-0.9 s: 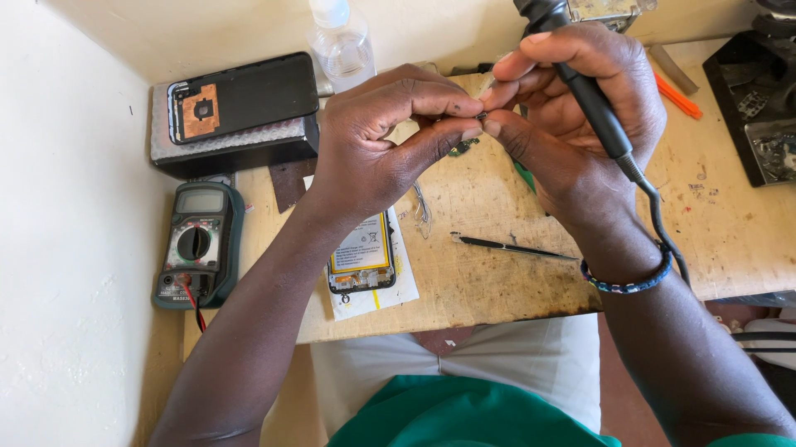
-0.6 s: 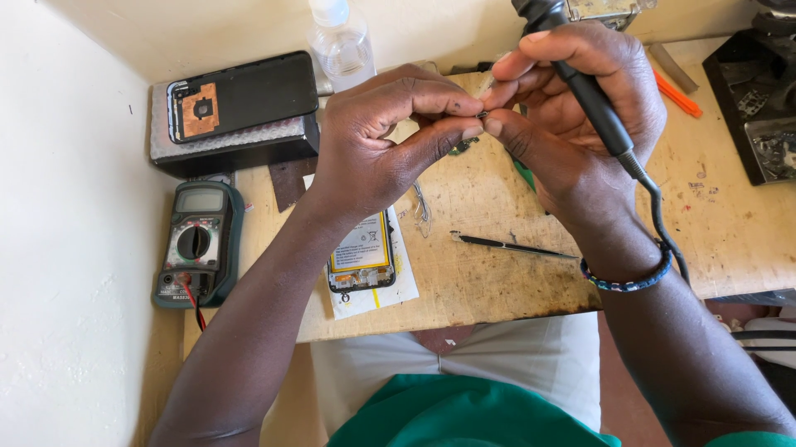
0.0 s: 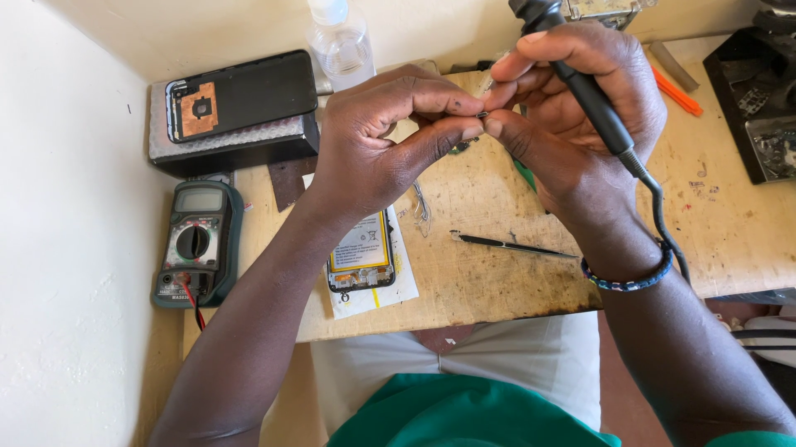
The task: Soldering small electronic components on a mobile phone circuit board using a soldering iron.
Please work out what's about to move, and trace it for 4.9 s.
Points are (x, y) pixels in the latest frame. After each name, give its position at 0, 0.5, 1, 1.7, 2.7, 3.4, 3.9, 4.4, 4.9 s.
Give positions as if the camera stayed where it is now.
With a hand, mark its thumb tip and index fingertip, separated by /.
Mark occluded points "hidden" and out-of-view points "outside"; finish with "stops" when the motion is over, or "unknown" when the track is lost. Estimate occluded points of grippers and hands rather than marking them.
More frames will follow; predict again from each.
black soldering iron: (578, 82) (618, 69) (650, 56) (686, 40) (559, 109) (568, 84) (543, 70) (538, 74) (559, 58)
small green circuit board: (461, 147) (461, 147) (461, 147) (469, 138) hidden hidden hidden hidden (453, 90)
tiny metal component: (481, 115) (476, 152) hidden hidden hidden hidden hidden hidden hidden
left hand: (484, 126)/(482, 106) (475, 156)/(473, 150) (456, 181)/(459, 183) (460, 146)/(438, 150) (440, 154)/(467, 161) (471, 162)/(468, 157) (469, 104)/(476, 101) (466, 106)/(479, 97) (469, 123)/(454, 104)
right hand: (483, 113)/(534, 52) (565, 65)/(581, 44) (609, 39)/(604, 29) (630, 22)/(649, 16) (498, 97)/(500, 95) (500, 91)/(506, 84) (475, 108)/(483, 87) (483, 97)/(484, 93) (491, 99)/(506, 70)

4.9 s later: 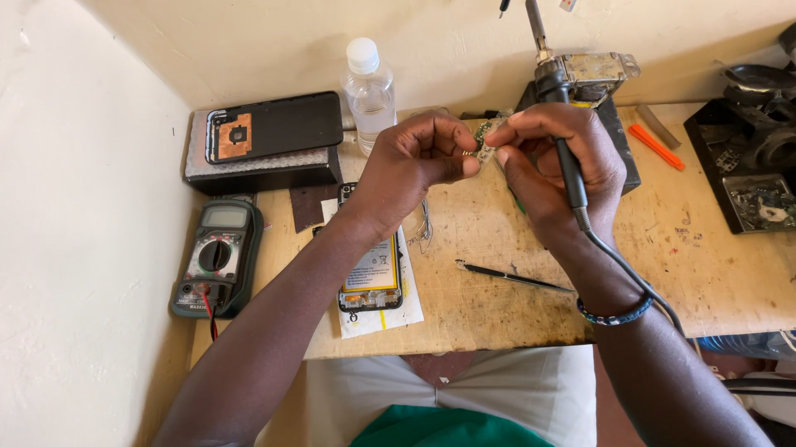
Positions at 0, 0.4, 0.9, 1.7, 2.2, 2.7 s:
left hand: (479, 166)/(468, 148) (474, 161)/(481, 119) (479, 161)/(481, 128) (481, 163)/(480, 134) stops
right hand: (501, 147)/(515, 125) (493, 154)/(510, 128) (485, 160)/(511, 126) (498, 148)/(522, 106) stops

